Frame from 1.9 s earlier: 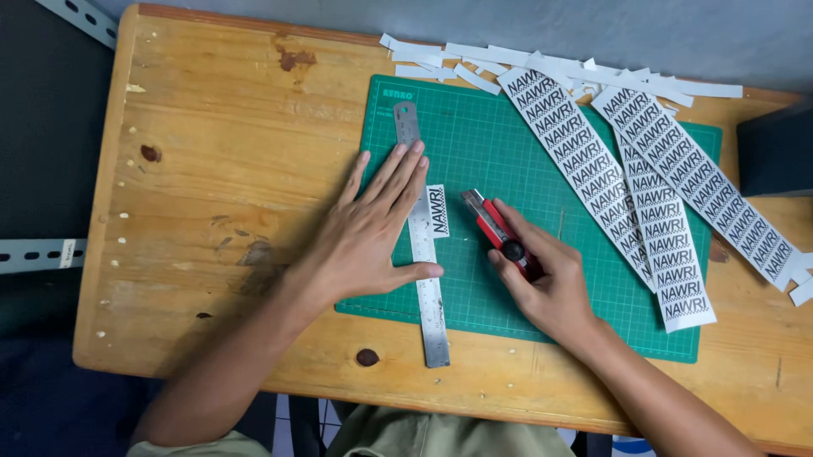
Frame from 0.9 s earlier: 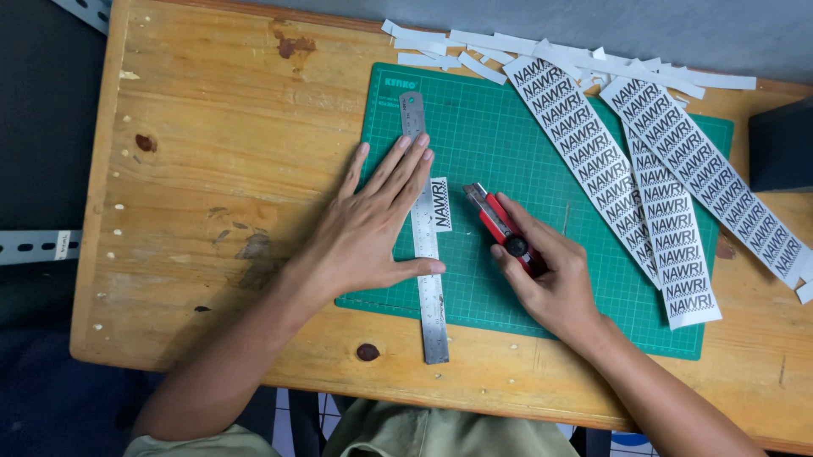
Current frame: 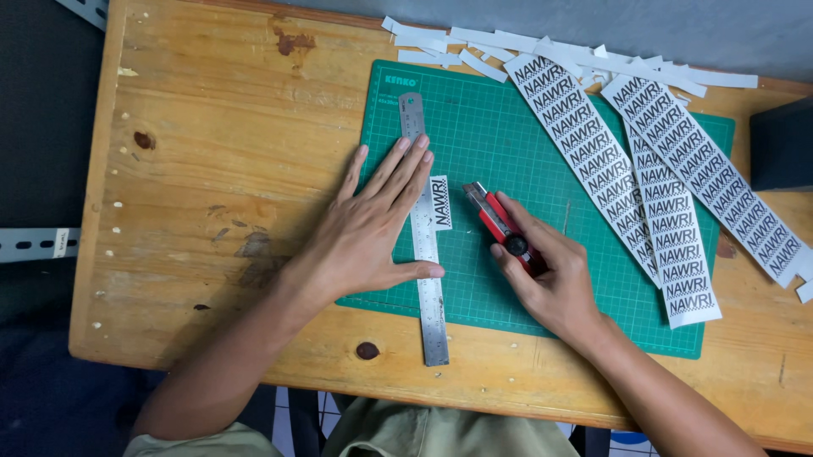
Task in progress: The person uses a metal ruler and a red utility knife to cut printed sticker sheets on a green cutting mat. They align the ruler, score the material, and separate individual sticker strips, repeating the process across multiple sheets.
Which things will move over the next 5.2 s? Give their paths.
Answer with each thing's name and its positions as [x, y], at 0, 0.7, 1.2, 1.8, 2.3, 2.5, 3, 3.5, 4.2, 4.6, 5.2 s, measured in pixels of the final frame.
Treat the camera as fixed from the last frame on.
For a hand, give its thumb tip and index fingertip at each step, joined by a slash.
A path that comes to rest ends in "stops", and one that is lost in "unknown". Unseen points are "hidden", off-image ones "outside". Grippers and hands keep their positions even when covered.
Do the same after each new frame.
red utility knife: [504, 228] [502, 228] [504, 228] [504, 228] [494, 219] [474, 223] [452, 208] [439, 203] [497, 229] stops
left hand: [449, 278]/[431, 157] [446, 271]/[433, 156] [446, 270]/[433, 155] [444, 274]/[428, 169] [436, 278]/[422, 188] [433, 276]/[422, 197] [430, 270]/[420, 200] [427, 271]/[422, 200] [434, 257]/[427, 204] [433, 250]/[432, 213] [440, 253]/[443, 211]
right hand: [496, 249]/[499, 198] [495, 249]/[501, 198] [496, 249]/[502, 198] [496, 249]/[501, 201] [490, 246]/[497, 198] [474, 246]/[475, 194] [455, 238]/[449, 186] [453, 237]/[442, 184] [492, 250]/[490, 212] [496, 255]/[488, 217] [490, 252]/[482, 213]

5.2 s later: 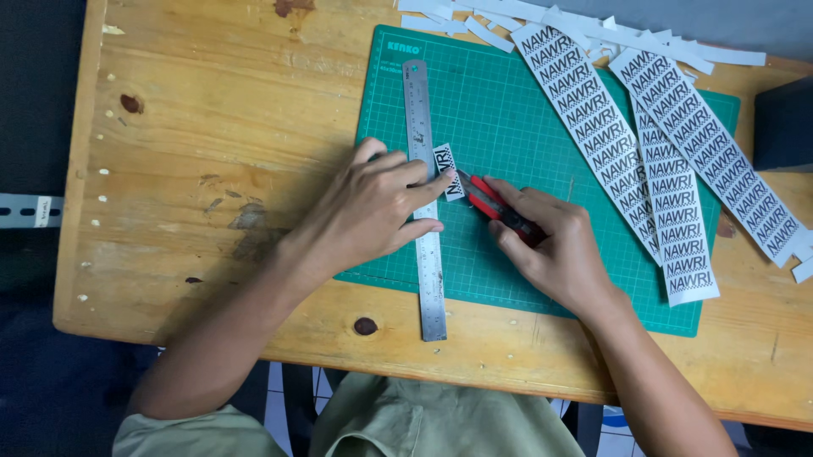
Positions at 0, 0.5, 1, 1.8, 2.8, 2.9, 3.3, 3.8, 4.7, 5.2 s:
red utility knife: [498, 208] [568, 205] outside outside [485, 205] [478, 207] [504, 199] [657, 103] [535, 226] [527, 232]
small single NAWRI sticker: [448, 173] [519, 154] outside outside hidden hidden hidden hidden hidden hidden
small white paper offcut: hidden hidden hidden hidden [433, 178] [432, 178] [467, 154] hidden hidden hidden
long NAWRI sticker strip: [597, 132] [597, 132] [597, 132] [597, 132] [597, 132] [597, 132] [597, 132] [597, 132] [523, 196] [508, 193]
left hand: [443, 228]/[448, 184] [485, 247]/[521, 163] [688, 207]/outside [698, 169]/outside [423, 238]/[432, 188] [420, 237]/[432, 189] [439, 221]/[466, 159] [485, 152]/[525, 60] [474, 123]/[453, 60] [429, 150]/[435, 58]
right hand: [495, 227]/[487, 187] [560, 223]/[558, 175] [794, 212]/outside outside [494, 225]/[487, 191] [487, 225]/[478, 190] [500, 217]/[499, 181] [641, 126]/[667, 94] [556, 246]/[550, 213] [554, 245]/[546, 220]

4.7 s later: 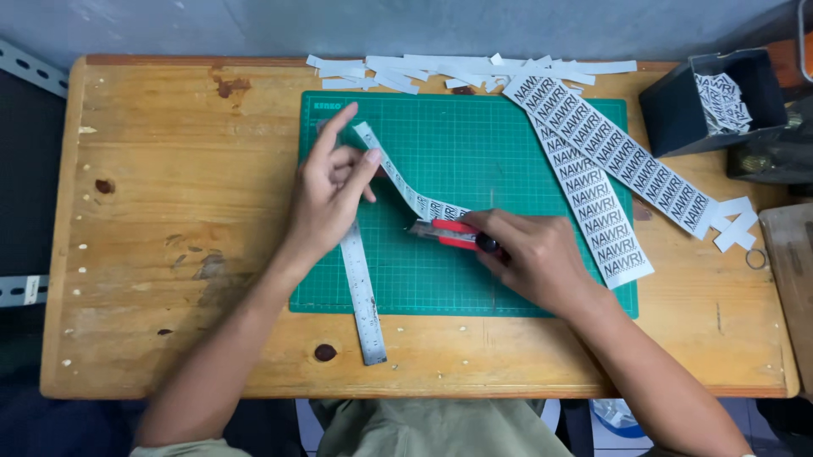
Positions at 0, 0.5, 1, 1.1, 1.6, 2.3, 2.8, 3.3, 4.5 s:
metal ruler: [352, 246] [352, 246] [352, 246] [352, 246] [306, 241] [319, 189] [332, 206] [370, 225] [374, 233]
red utility knife: [459, 235] [453, 241] [431, 259] [419, 256] [353, 247] [481, 190] [471, 227] [465, 216] [494, 213]
long NAWRI sticker strip: [445, 211] [435, 208] [429, 211] [429, 211] [424, 210] [439, 220] [440, 229] [425, 234] [394, 186]
left hand: [375, 156]/[355, 108] [348, 183]/[337, 109] [325, 212]/[314, 134] [333, 253]/[325, 182] [317, 263]/[281, 158] [320, 205]/[316, 182] [331, 208]/[319, 193] [379, 217]/[371, 218] [374, 226]/[372, 229]
right hand: [484, 251]/[465, 221] [481, 249]/[464, 228] [436, 268]/[436, 247] [424, 265]/[427, 246] [354, 256]/[357, 235] [459, 218]/[477, 189] [468, 247]/[481, 235] [466, 236]/[470, 221] [499, 241]/[502, 217]

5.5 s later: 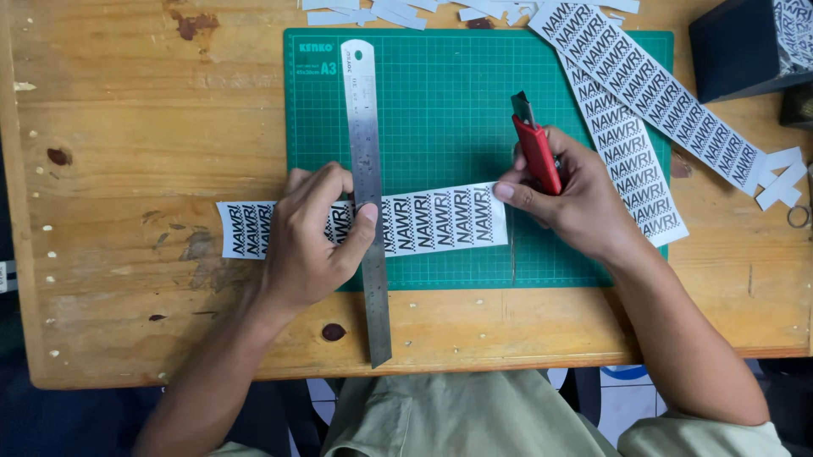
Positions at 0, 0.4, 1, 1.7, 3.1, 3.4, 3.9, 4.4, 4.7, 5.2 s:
metal ruler: [368, 203] [375, 199] [464, 178] [471, 187] stops
red utility knife: [536, 146] [526, 146] [511, 134] [535, 114] [512, 126] stops
long NAWRI sticker strip: [387, 225] [353, 189] [351, 196] [353, 180] stops
left hand: [369, 204]/[353, 207] [376, 194]/[361, 205] [466, 162]/[457, 167] [466, 179]/[460, 180] [491, 215]/[469, 117] stops
right hand: [496, 192]/[518, 170] [487, 187]/[515, 155] [485, 166]/[508, 142] [498, 148]/[521, 130] [512, 147]/[519, 105] [520, 146]/[530, 107] stops

